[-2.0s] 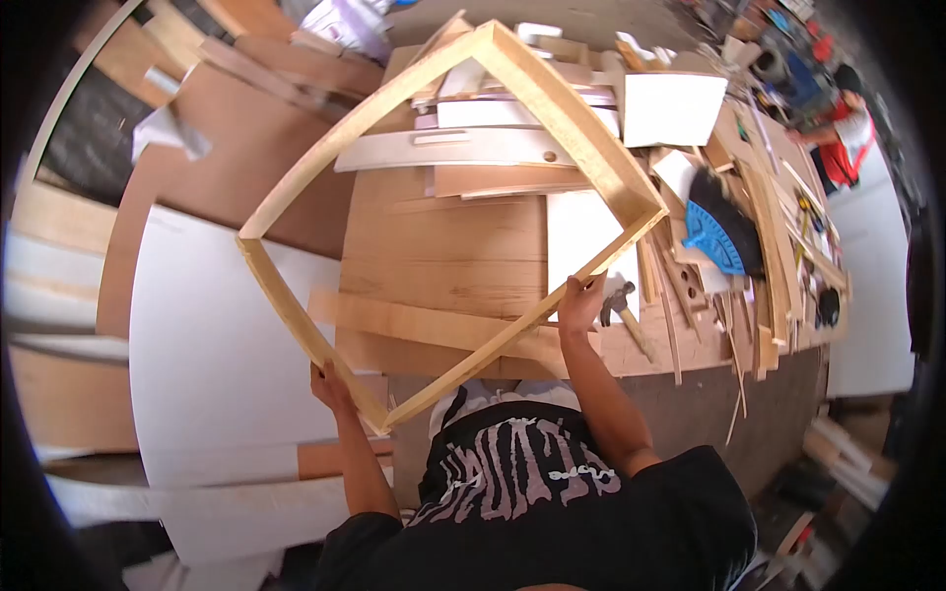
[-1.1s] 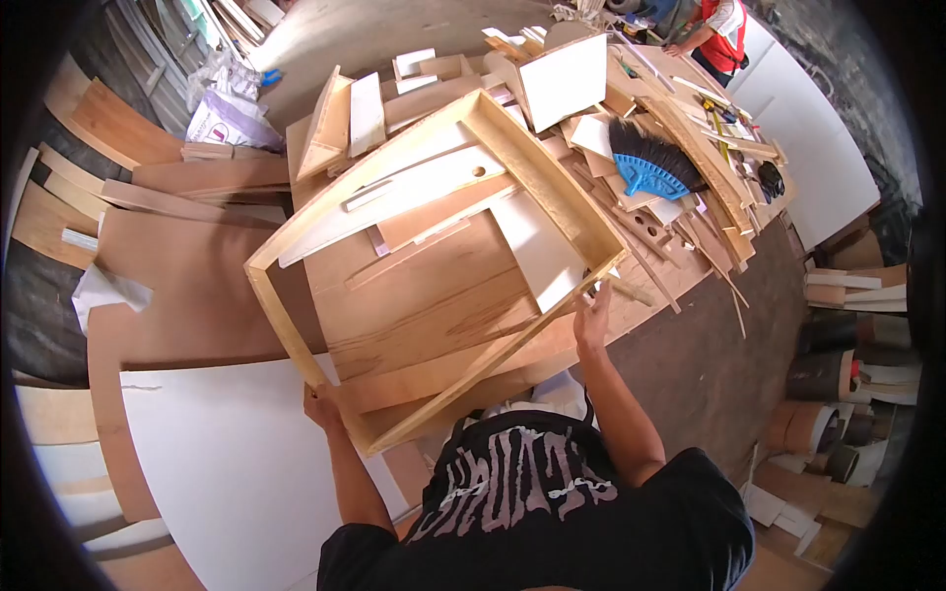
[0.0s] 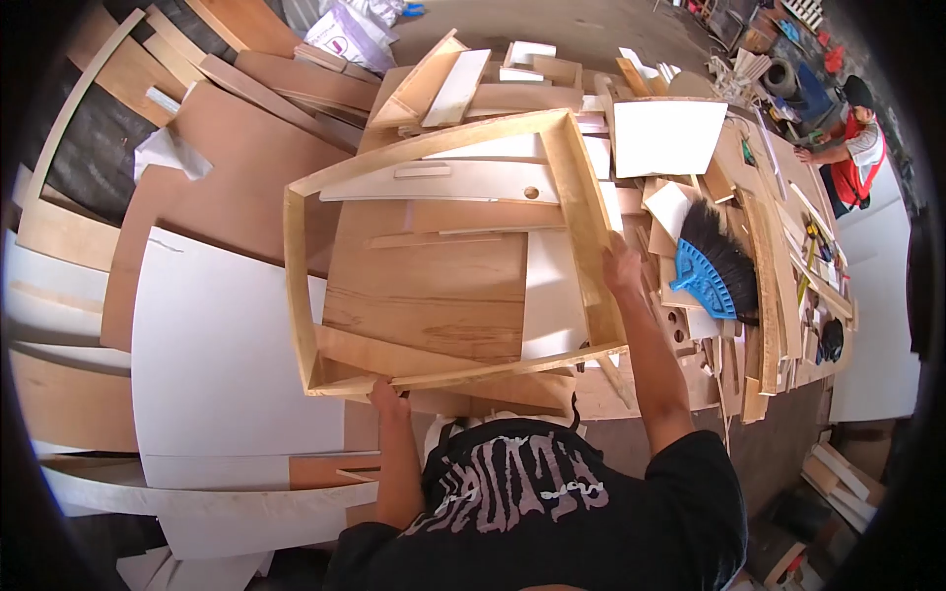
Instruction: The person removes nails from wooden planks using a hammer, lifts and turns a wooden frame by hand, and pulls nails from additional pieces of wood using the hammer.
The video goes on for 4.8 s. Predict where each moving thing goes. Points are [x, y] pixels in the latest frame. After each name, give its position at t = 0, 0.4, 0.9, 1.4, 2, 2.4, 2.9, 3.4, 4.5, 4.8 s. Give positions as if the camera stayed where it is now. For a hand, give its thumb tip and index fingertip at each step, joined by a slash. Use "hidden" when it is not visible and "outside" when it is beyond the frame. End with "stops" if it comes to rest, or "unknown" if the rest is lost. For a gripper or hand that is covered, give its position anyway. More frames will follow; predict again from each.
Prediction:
rectangular wooden frame: [448, 254] [435, 238] [464, 214] [480, 237] [478, 255] [475, 259] [472, 262] [464, 258] stops
claw hammer with wooden handle: [612, 375] [612, 375] [612, 375] [612, 375] [612, 375] [612, 375] [612, 375] [613, 369] [554, 441] [467, 428]
yellowish wooden plank: [584, 229] [587, 223] [615, 302] [569, 363] [540, 375] [533, 379] [535, 376] [513, 361] [513, 361] [526, 364]
left hand: [383, 371]/[378, 371] [350, 371]/[344, 369] [307, 291]/[305, 283] [325, 240]/[323, 237] [339, 234]/[339, 228] [366, 343]/[355, 323] [494, 409]/[502, 394] [573, 413]/[573, 402] [432, 446]/[409, 447] [433, 418]/[442, 417]
right hand: [602, 249]/[609, 234] [604, 258]/[614, 247] [591, 352]/[603, 348] [525, 405]/[547, 402] [498, 401]/[524, 402] [527, 409]/[544, 409] [599, 399]/[611, 394] [603, 373]/[613, 358] [558, 440]/[557, 421] [484, 430]/[484, 409]

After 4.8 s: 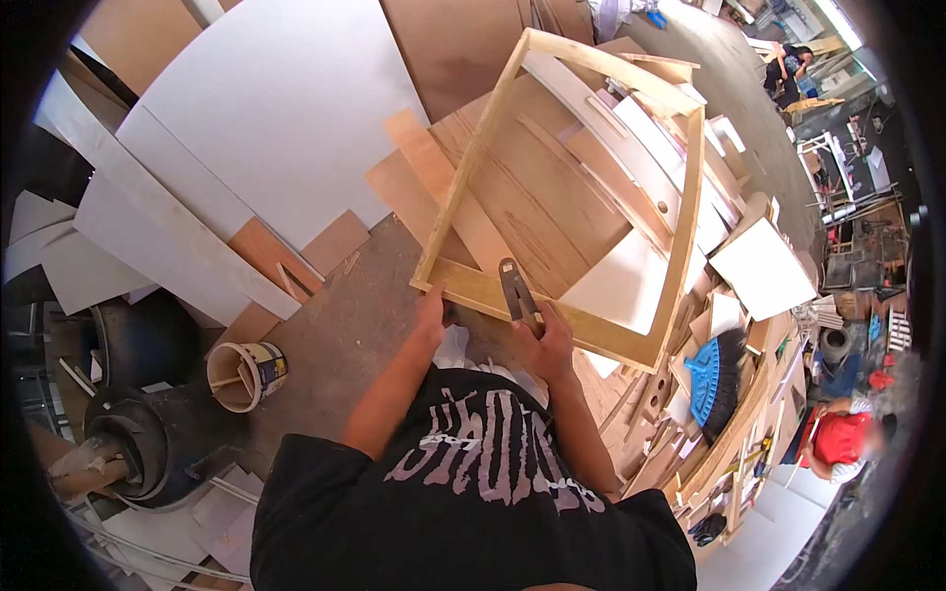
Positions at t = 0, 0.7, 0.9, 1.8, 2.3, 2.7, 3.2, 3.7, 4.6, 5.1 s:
rectangular wooden frame: [569, 199] [557, 186] [548, 177] [547, 186] [559, 191] [560, 196] [563, 197] [568, 208] stops
claw hammer with wooden handle: [525, 304] [520, 279] [514, 268] [463, 261] [471, 258] [497, 252] [486, 265] [501, 262] [499, 263] [497, 278]
yellowish wooden plank: [535, 315] [487, 300] [477, 292] [492, 321] [504, 321] [502, 315] [500, 320] [513, 328] [527, 335] [513, 329]
left hand: [443, 282]/[443, 290] [408, 262]/[397, 253] [399, 259]/[375, 242] [401, 275]/[370, 247] [411, 276]/[382, 253] [407, 269]/[383, 248] [406, 259]/[397, 245] [415, 283]/[409, 266] [431, 246]/[429, 237] [437, 221]/[434, 241]
right hand: [516, 322]/[528, 307] [515, 296]/[525, 280] [510, 291]/[520, 279] [468, 276]/[476, 263] [479, 274]/[482, 263] [493, 276]/[495, 250] [477, 288]/[489, 275] [484, 286]/[497, 273] [481, 281]/[497, 272] [494, 297]/[507, 284]

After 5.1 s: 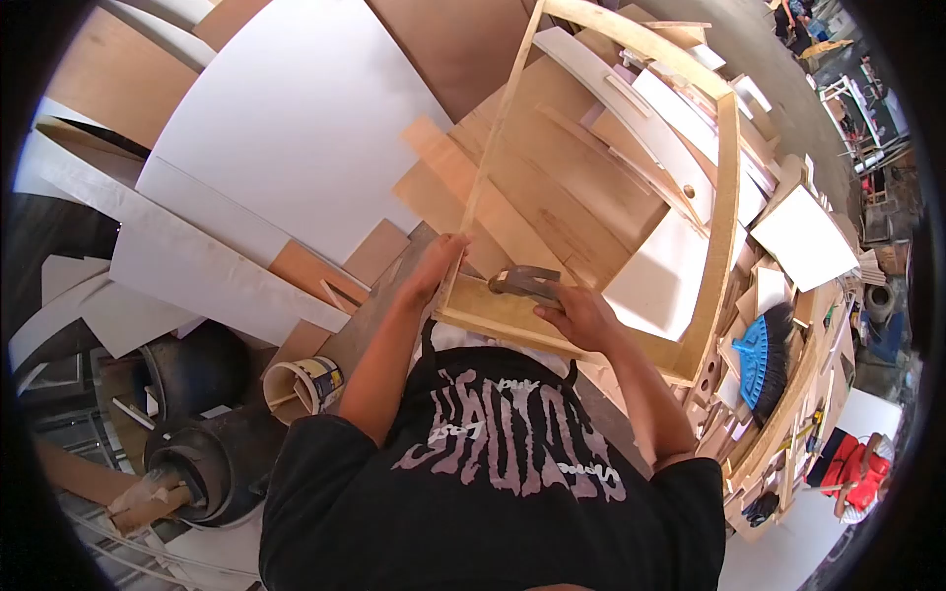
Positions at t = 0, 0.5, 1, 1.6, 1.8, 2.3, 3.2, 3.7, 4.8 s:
rectangular wooden frame: [603, 189] [593, 184] [600, 186] [606, 182] [613, 180] [616, 181] [627, 184] [628, 173] [626, 190]
claw hammer with wooden handle: [535, 288] [536, 305] [510, 306] [549, 293] [539, 279] [563, 260] [539, 286] [536, 276] [574, 262]
left hand: [468, 234]/[469, 253] [474, 209]/[482, 243] [480, 221]/[483, 248] [494, 201]/[500, 227] [498, 201]/[497, 223] [505, 192]/[506, 218] [509, 183]/[506, 216] [508, 203]/[507, 230] [509, 192]/[506, 218]
right hand: [534, 309]/[546, 292] [531, 320]/[529, 297] [520, 311]/[533, 300] [542, 303]/[544, 284] [551, 301]/[551, 287] [557, 271]/[554, 255] [553, 303]/[555, 288] [547, 294]/[554, 281] [571, 279]/[578, 267]

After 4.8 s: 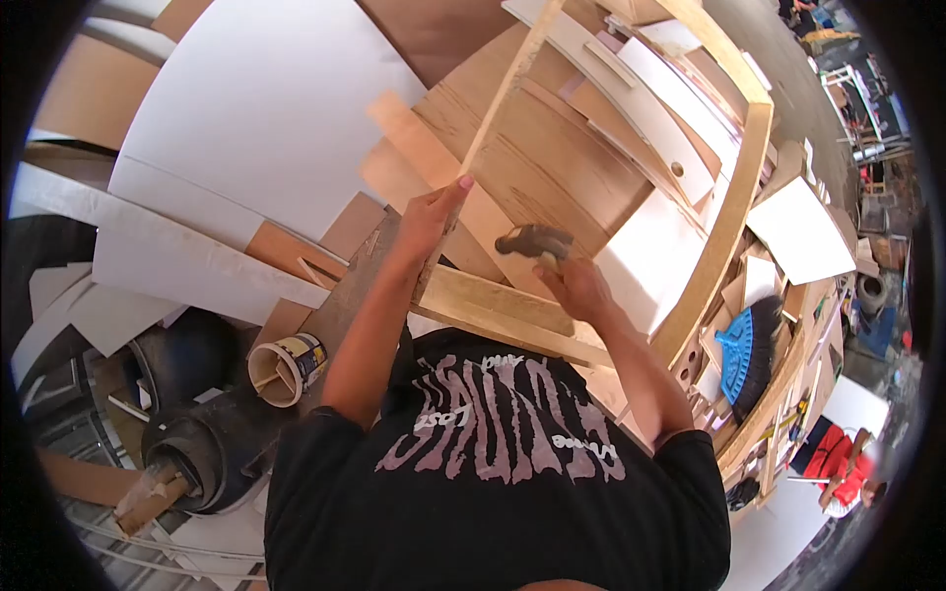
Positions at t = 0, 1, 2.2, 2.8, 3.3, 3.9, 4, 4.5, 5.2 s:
rectangular wooden frame: [606, 170] [604, 174] [626, 206] [628, 213] [628, 213] [623, 187] [618, 179] [618, 174] [635, 118]
claw hammer with wooden handle: [542, 251] [647, 273] [684, 429] [664, 413] [663, 428] [668, 423] [669, 422] [675, 416] [675, 416]
yellowish wooden plank: [525, 316] [524, 310] [542, 309] [537, 302] stops
left hand: [467, 179]/[467, 204] [458, 151]/[465, 178] [586, 349]/[600, 342] [579, 382]/[592, 376] [510, 364]/[513, 353] [480, 292]/[451, 270] [469, 277]/[440, 269] [467, 254]/[465, 252] [484, 175]/[486, 182]
right hand: [537, 271]/[547, 256] [628, 287]/[637, 297] [653, 419]/[666, 417] [638, 403]/[656, 396] [651, 394]/[666, 392] [673, 340]/[688, 334] [667, 336]/[687, 330] [674, 331]/[685, 329] [682, 278]/[693, 276]

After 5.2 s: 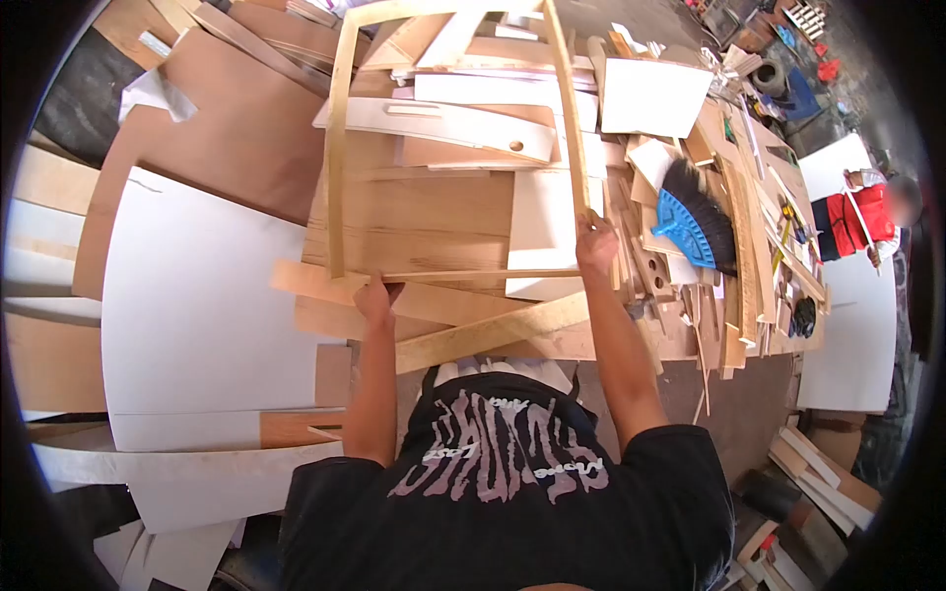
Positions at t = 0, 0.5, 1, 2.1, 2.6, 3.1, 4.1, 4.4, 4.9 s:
rectangular wooden frame: [455, 136] [447, 174] stops
claw hammer with wooden handle: [645, 325] [645, 325] [645, 325] [665, 343] [665, 341] [648, 362] [629, 387] stops
yellowish wooden plank: [491, 331] [491, 331] [494, 331] [529, 391] [527, 393] [529, 393] [539, 389] stops
left hand: [378, 267]/[385, 270] [392, 290]/[394, 291] [508, 347]/[500, 314] [541, 406]/[529, 376] [542, 411]/[530, 380] [546, 409]/[537, 376] [550, 391]/[527, 392] stops
right hand: [581, 218]/[588, 209] [589, 258]/[599, 252] [581, 317]/[586, 313] [650, 350]/[663, 335] [639, 343]/[648, 333] [612, 363]/[611, 353] [614, 396]/[607, 405] stops

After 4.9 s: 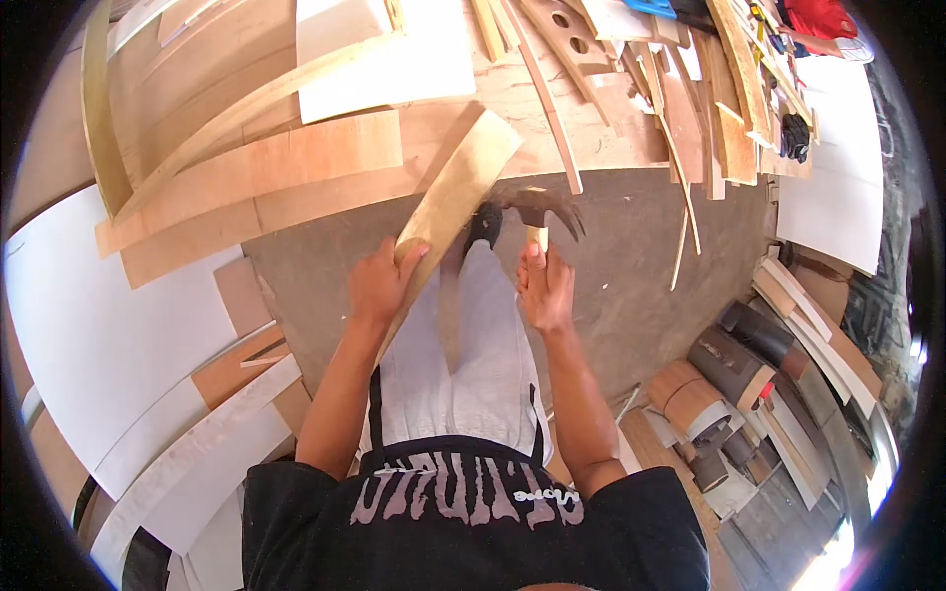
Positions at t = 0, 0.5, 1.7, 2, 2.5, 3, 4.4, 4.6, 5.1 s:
claw hammer with wooden handle: [537, 228] [529, 231] [532, 230] [530, 229] [534, 237] [525, 252] [530, 242] [517, 245] [531, 245]
right hand: [533, 238]/[521, 262] [541, 241]/[526, 263] [534, 241]/[522, 266] [526, 245]/[520, 268] [530, 250]/[524, 270] [522, 263]/[516, 283] [528, 253]/[523, 279] [512, 260]/[516, 277] [526, 257]/[527, 276]

